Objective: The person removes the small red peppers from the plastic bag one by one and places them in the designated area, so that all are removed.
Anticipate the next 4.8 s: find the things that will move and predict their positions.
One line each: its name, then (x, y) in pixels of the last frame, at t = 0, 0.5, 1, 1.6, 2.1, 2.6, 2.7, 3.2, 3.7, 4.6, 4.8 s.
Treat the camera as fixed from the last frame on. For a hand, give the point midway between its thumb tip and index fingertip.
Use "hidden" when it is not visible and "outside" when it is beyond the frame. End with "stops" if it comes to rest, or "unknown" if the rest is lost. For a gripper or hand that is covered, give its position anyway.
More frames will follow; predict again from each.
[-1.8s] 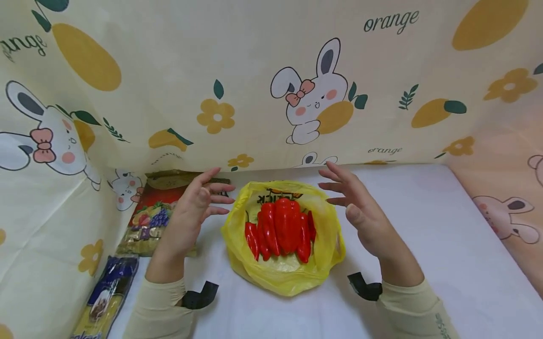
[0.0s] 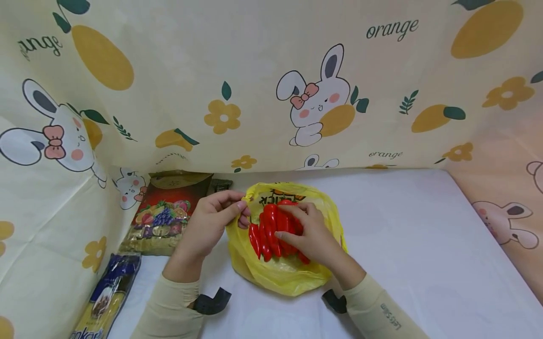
red pepper: (287, 224) (287, 220) (284, 218) (283, 218) (294, 204) (318, 206) (325, 206) (352, 207) (368, 211) (355, 237) (354, 241)
right hand: (283, 221) (287, 220) (288, 219) (292, 217) (305, 205) (330, 207) (336, 207) (359, 205) (371, 206) (358, 234) (356, 235)

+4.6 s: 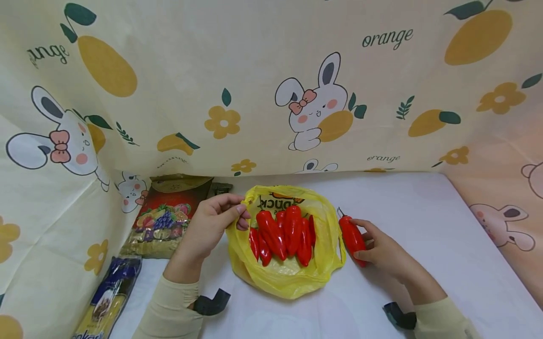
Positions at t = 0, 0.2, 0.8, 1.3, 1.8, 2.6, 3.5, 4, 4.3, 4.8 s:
right hand: (357, 237) (355, 239) (358, 233) (363, 223) (361, 212) (318, 233) (275, 224) (265, 223) stops

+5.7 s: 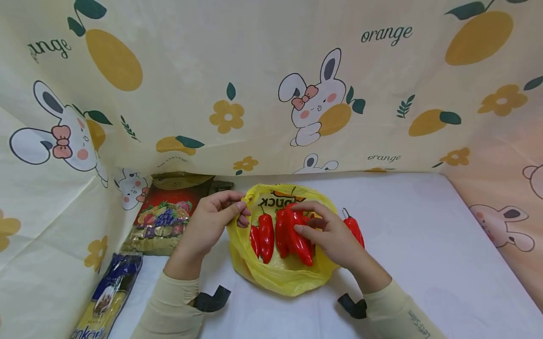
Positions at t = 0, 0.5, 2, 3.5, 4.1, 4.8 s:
red pepper: (298, 236) (316, 238) (375, 240) (367, 246) stops
right hand: (298, 219) (318, 221) (376, 224) (373, 226) (382, 219) (367, 220)

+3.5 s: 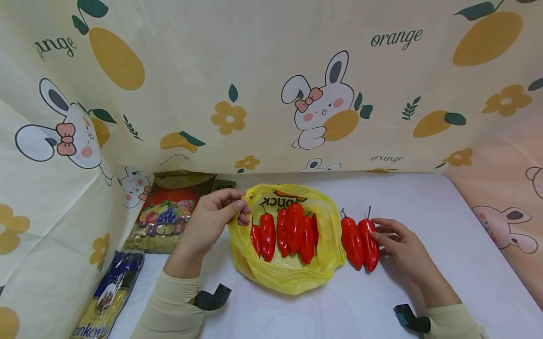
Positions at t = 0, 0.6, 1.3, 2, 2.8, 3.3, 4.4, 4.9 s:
right hand: (374, 226) (384, 219) (369, 220) (327, 234) (276, 237) (261, 227) stops

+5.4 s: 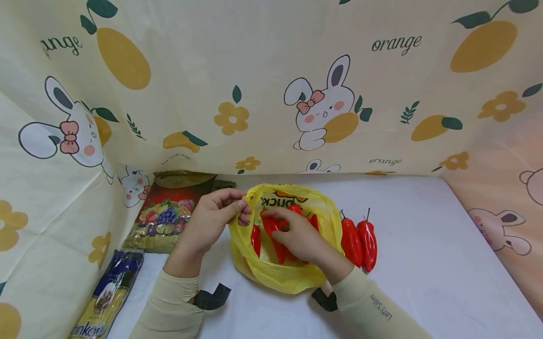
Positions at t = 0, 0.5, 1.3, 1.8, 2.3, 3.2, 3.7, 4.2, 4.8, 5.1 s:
red pepper: (275, 237) (286, 240) (314, 240) (338, 235) (371, 233) (386, 239) (385, 243) (384, 237) stops
right hand: (270, 224) (286, 229) (314, 231) (339, 228) (373, 219) (387, 233) (389, 238) (393, 230) (398, 219) (392, 219)

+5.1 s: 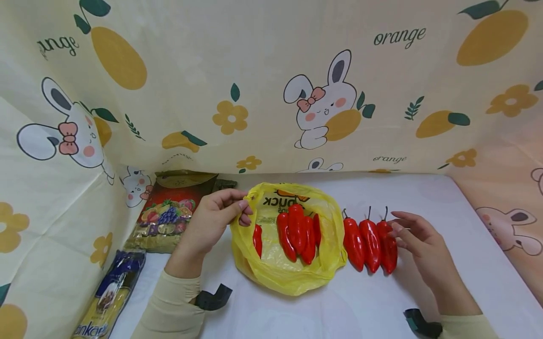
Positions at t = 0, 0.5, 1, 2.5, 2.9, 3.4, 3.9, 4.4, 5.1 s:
red pepper: (257, 240) (257, 240) (257, 240) (257, 240) (259, 243) (263, 245) (275, 241) (297, 248) (343, 221)
right hand: (396, 219) (363, 228) (332, 239) (251, 239) (255, 237) (260, 234) (272, 232) (298, 238) (346, 212)

